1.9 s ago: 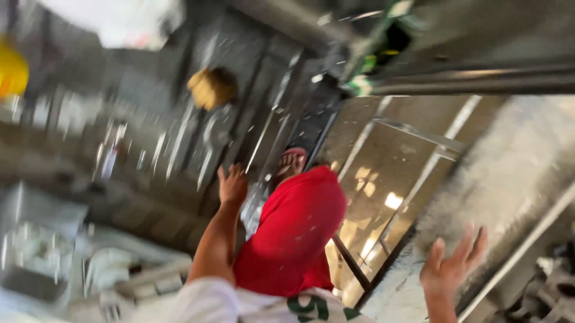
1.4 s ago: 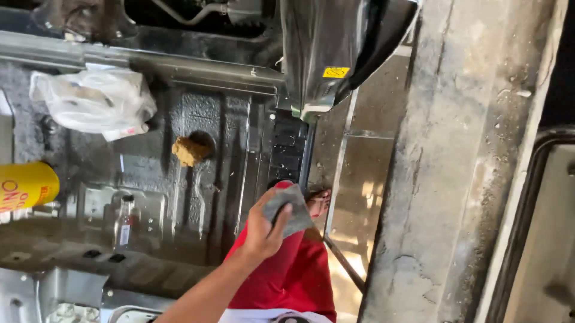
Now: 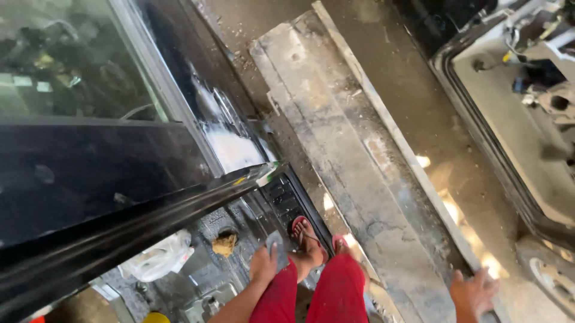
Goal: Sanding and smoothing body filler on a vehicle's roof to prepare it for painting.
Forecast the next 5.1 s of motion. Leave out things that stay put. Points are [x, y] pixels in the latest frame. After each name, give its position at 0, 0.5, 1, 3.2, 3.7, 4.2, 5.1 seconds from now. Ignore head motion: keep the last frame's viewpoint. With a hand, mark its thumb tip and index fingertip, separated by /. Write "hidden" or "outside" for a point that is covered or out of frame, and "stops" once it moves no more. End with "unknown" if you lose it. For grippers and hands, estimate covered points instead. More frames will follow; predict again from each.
gray sandpaper sheet: [275, 249] [274, 251] [425, 79] hidden hidden hidden hidden
left hand: [276, 243]/[273, 247] [278, 244]/[267, 238] [423, 87]/[383, 61] unknown

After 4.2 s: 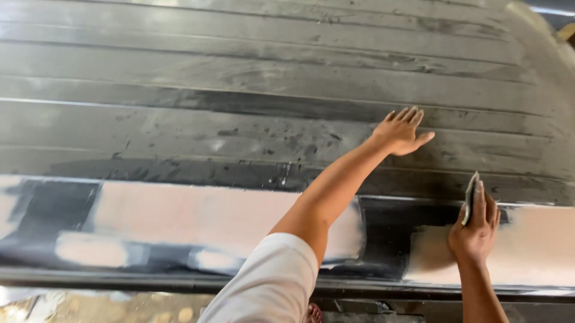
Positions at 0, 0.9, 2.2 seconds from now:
left hand: [428, 129]/[416, 103] [351, 75]/[335, 49] [502, 130]/[497, 103]

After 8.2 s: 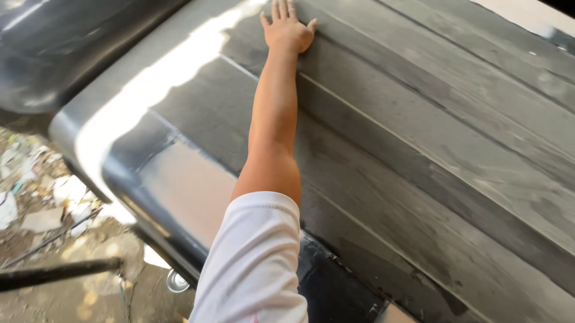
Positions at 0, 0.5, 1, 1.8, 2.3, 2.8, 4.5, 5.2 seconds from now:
left hand: [314, 19]/[285, 2] [172, 90]/[149, 78] [336, 254]/[315, 207] outside outside outside outside/[429, 292] outside

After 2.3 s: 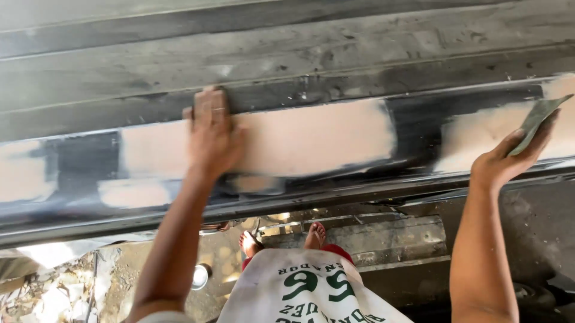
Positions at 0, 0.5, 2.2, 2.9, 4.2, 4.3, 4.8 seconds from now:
gray sandpaper sheet: [536, 123] [527, 121] hidden [530, 125] [523, 120] [520, 122] [515, 118]
left hand: [242, 127]/[219, 93] [380, 115]/[370, 81] [166, 109]/[134, 97] [527, 95]/[533, 60] [336, 94]/[323, 66] [291, 72]/[266, 50] [420, 26]/[402, 0]

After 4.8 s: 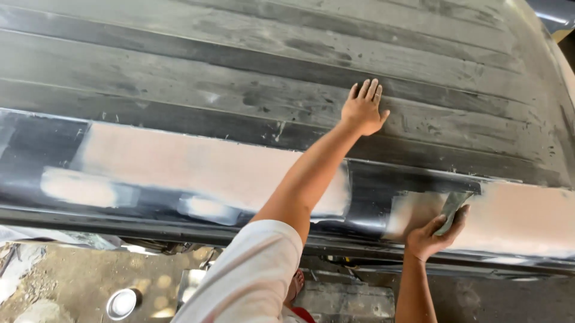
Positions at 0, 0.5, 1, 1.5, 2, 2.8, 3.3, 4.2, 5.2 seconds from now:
gray sandpaper sheet: [452, 211] [436, 177] hidden hidden hidden [217, 71] [278, 81] [385, 97] hidden
left hand: [388, 111]/[377, 87] [186, 80]/[168, 61] [108, 105]/[86, 87] [105, 106]/[84, 88] [106, 105]/[83, 88] [100, 109]/[83, 90] [99, 103]/[82, 87] [105, 103]/[84, 86] [100, 105]/[84, 86]
right hand: [448, 215]/[469, 208] [433, 182]/[432, 161] [235, 80]/[242, 54] [289, 82]/[297, 61] [326, 84]/[335, 65] [219, 87]/[219, 62] [237, 88]/[238, 64] [367, 104]/[375, 86] [255, 77]/[256, 57]

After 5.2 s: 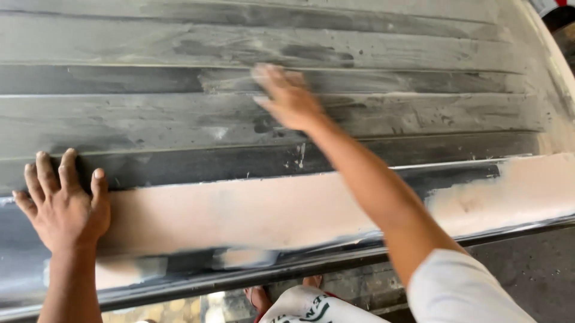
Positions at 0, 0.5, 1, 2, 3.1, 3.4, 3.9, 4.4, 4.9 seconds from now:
gray sandpaper sheet: hidden hidden [248, 73] hidden hidden [314, 97] [359, 95] [355, 87] [379, 84]
right hand: [262, 98]/[257, 74] [237, 100]/[233, 71] [239, 96]/[238, 71] [319, 90]/[322, 67] [338, 107]/[339, 85] [306, 109]/[300, 82] [345, 107]/[340, 82] [339, 100]/[339, 73] [364, 89]/[366, 72]

